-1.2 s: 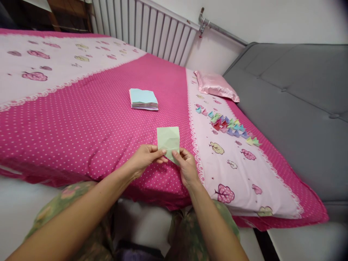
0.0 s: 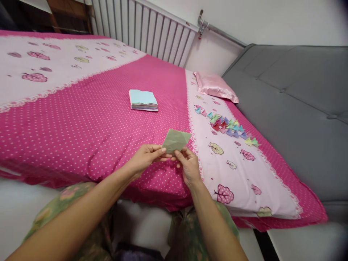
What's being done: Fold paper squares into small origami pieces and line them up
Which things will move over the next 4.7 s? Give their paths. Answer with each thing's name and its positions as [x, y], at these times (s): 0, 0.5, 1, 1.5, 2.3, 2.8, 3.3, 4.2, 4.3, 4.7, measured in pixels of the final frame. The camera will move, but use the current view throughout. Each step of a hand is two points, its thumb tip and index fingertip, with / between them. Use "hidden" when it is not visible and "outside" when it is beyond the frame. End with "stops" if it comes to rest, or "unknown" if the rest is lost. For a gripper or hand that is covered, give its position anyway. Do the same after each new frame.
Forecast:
light green origami paper: [176, 141] [180, 146] [174, 172] [167, 148] [167, 147] [170, 148] [169, 148] [168, 145] stops
left hand: [171, 151]/[175, 152] [163, 150]/[165, 145] [171, 161]/[174, 165] [161, 147]/[165, 146] [166, 153]/[171, 154] [170, 154]/[174, 155] [173, 159]/[173, 159] [171, 155]/[170, 158] stops
right hand: [175, 151]/[176, 149] [179, 151]/[179, 148] [174, 163]/[174, 162] [174, 159]/[171, 149] [172, 158]/[170, 156] [174, 154]/[181, 154] [173, 155]/[176, 152] [179, 151]/[181, 147] [173, 154]/[173, 153] [173, 154]/[173, 157]

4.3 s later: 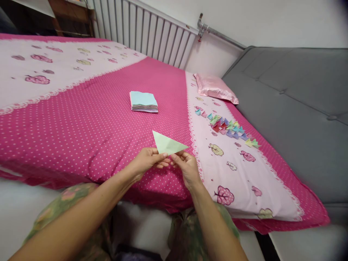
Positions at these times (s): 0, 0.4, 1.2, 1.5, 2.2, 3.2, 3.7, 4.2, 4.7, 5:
light green origami paper: [167, 145] [168, 146] [168, 147] [173, 155] [178, 154] [174, 152] [171, 158] stops
left hand: [171, 155]/[171, 158] [173, 157]/[172, 159] [170, 157]/[168, 160] [173, 165]/[171, 168] [171, 158]/[170, 164] [172, 164]/[172, 155] [174, 160]/[170, 157] [173, 161]/[172, 158] [172, 160]/[171, 156] [171, 160]/[171, 153]
right hand: [173, 155]/[173, 154] [173, 154]/[173, 158] [199, 146]/[199, 147] [174, 168]/[173, 152] [179, 155]/[184, 165] [173, 155]/[169, 157] [178, 152]/[171, 157] [174, 154]/[171, 156] stops

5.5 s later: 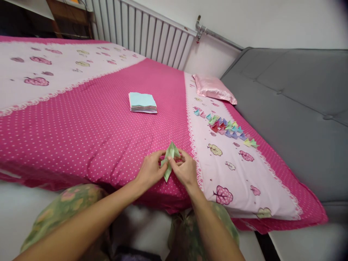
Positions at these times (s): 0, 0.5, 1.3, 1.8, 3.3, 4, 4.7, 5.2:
light green origami paper: [170, 159] [169, 164] [168, 166] [167, 166] [169, 161] [170, 163] [167, 166] [167, 166]
left hand: [169, 161]/[172, 153] [165, 162]/[169, 157] [159, 162]/[169, 161] [163, 176]/[166, 169] [153, 156]/[156, 156] [158, 152]/[162, 148] [159, 171]/[165, 169] [159, 169]/[165, 167]
right hand: [170, 157]/[173, 149] [171, 160]/[168, 158] [177, 164]/[167, 156] [172, 170]/[167, 160] [148, 181]/[154, 158] [149, 183]/[153, 154] [173, 176]/[169, 157] [174, 173]/[170, 159]

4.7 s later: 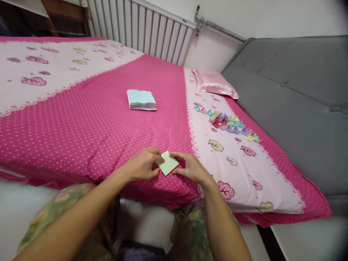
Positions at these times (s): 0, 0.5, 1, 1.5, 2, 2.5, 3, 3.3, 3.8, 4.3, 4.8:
light green origami paper: [167, 163] [167, 163] [167, 163] [166, 163] [168, 163] [166, 162] [167, 162] [167, 162] [165, 160] [170, 151] [172, 151]
left hand: [159, 168]/[165, 165] [159, 166]/[165, 164] [162, 159]/[161, 162] [160, 157]/[156, 157] [163, 160]/[161, 159] [157, 159]/[159, 158] [153, 158]/[158, 158] [153, 158]/[158, 159] [167, 156]/[166, 155] [167, 148]/[170, 149] [169, 150]/[171, 150]
right hand: [173, 172]/[169, 153] [174, 169]/[170, 156] [174, 162]/[172, 161] [173, 159]/[175, 161] [168, 160]/[170, 156] [176, 161]/[172, 156] [182, 161]/[176, 154] [174, 157]/[175, 155] [168, 160]/[168, 158] [166, 158]/[166, 151] [169, 156]/[168, 151]

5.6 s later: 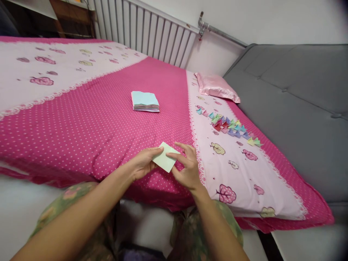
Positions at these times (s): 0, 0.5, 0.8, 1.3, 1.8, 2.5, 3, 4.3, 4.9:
left hand: [164, 149]/[168, 150] [164, 151]/[168, 152] [164, 151]/[168, 152] [164, 152]/[167, 153] [163, 152]/[167, 153] [164, 154]/[168, 154] [163, 153]/[168, 154] [168, 155]/[174, 156] [174, 161]/[176, 161]
right hand: [173, 162]/[167, 154] [167, 173]/[166, 161] [168, 169]/[167, 161] [168, 175]/[168, 160] [171, 169]/[170, 159] [171, 168]/[169, 163] [173, 160]/[170, 160] [174, 159]/[174, 159] [174, 157]/[177, 153]

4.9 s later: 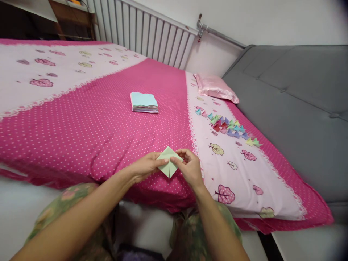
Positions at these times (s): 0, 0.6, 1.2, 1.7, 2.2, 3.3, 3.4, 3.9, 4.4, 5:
light green origami paper: [169, 162] [169, 159] [167, 160] [166, 162] [166, 161] [167, 160] [167, 159] [167, 152] [164, 154] [160, 160]
left hand: [172, 161]/[175, 161] [165, 157]/[166, 162] [166, 160]/[167, 160] [163, 164]/[168, 162] [163, 164]/[161, 169] [155, 159]/[158, 160] [156, 158]/[159, 160] [160, 149]/[162, 150] [160, 142]/[170, 155] [166, 155]/[167, 158]
right hand: [172, 158]/[176, 153] [176, 155]/[176, 161] [173, 158]/[171, 155] [168, 160]/[164, 154] [170, 159]/[168, 157] [180, 167]/[170, 157] [178, 166]/[169, 159] [176, 155]/[175, 152] [174, 156]/[172, 153] [170, 163]/[167, 159]

